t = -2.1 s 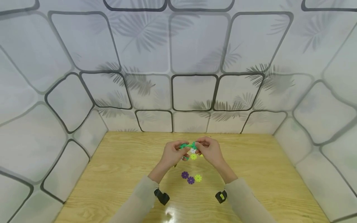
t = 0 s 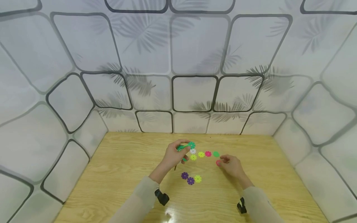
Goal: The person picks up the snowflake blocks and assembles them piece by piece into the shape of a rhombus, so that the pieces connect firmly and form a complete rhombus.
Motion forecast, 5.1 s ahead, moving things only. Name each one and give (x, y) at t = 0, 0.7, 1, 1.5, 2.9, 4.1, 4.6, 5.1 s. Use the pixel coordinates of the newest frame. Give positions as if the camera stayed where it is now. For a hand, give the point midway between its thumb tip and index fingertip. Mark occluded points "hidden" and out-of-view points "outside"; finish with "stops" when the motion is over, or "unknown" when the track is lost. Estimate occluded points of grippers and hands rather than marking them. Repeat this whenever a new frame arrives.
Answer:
pink snowflake block: (219, 162) (219, 162) (218, 162) (212, 157) (201, 144) (199, 145) (197, 144) (196, 146)
right hand: (219, 160) (218, 163) (217, 163) (213, 156) (201, 144) (199, 144) (197, 144) (196, 145)

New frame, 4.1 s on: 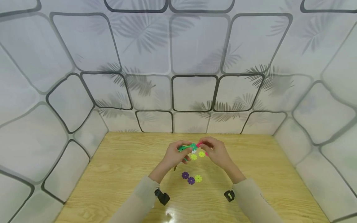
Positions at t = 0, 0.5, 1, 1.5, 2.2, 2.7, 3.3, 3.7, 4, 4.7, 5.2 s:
chain of interlocked snowflake blocks: (183, 151) (183, 152) (185, 153) (185, 156) stops
pink snowflake block: (199, 144) (198, 143) (196, 145) (192, 144) (192, 143) (192, 144) (192, 145) (190, 144) stops
light green snowflake block: (216, 153) (216, 153) (216, 153) (216, 153) (216, 153) (217, 153) (216, 153) (216, 154) (216, 155) (215, 152) (210, 147)
right hand: (199, 144) (197, 143) (196, 145) (205, 145) (211, 152) (216, 153) (217, 153) (216, 154) (216, 155) (217, 151) (211, 145)

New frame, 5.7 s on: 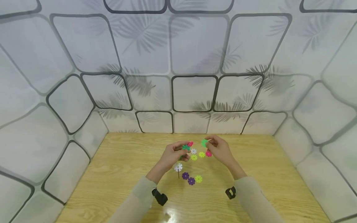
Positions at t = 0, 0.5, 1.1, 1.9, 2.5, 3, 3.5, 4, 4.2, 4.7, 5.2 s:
chain of interlocked snowflake blocks: (183, 156) (183, 156) (183, 157) (184, 157) (184, 156) (185, 158) (185, 158) (186, 158) (185, 159) (184, 161) (186, 163)
light green snowflake block: (205, 143) (201, 142) (198, 142) (199, 140) (198, 141) (197, 141) (197, 141) (197, 141) (197, 142) (195, 143) (193, 144)
right hand: (205, 141) (202, 140) (199, 140) (199, 138) (198, 139) (198, 139) (198, 140) (198, 140) (198, 139) (197, 140) (194, 141)

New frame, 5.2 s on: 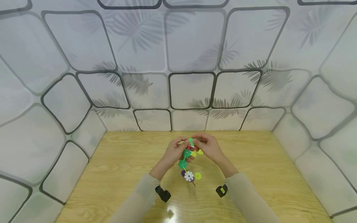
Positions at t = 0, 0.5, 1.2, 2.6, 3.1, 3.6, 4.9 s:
pink snowflake block: (207, 151) (207, 151) (207, 151) (208, 151) (206, 150) (202, 145) (194, 144)
right hand: (192, 139) (201, 143) (208, 150) (208, 151) (206, 150) (202, 146) (193, 146)

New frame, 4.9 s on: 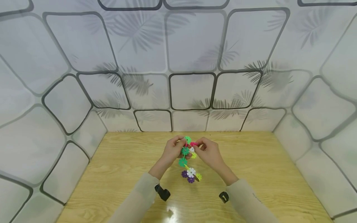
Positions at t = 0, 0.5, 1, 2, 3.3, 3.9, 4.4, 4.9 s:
pink snowflake block: (194, 144) (194, 144) (192, 145) (190, 147) (186, 145) stops
right hand: (194, 147) (193, 147) (192, 148) (191, 151) (198, 169) (197, 174) stops

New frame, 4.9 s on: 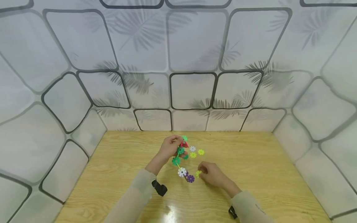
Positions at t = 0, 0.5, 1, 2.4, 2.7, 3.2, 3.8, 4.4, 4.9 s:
yellow snowflake block: (198, 173) (196, 164) (193, 157) (189, 152) (189, 152) (189, 151) (187, 149) stops
right hand: (198, 173) (195, 163) (193, 156) (191, 150) (192, 150) (191, 149) (193, 151) (192, 168) (190, 177)

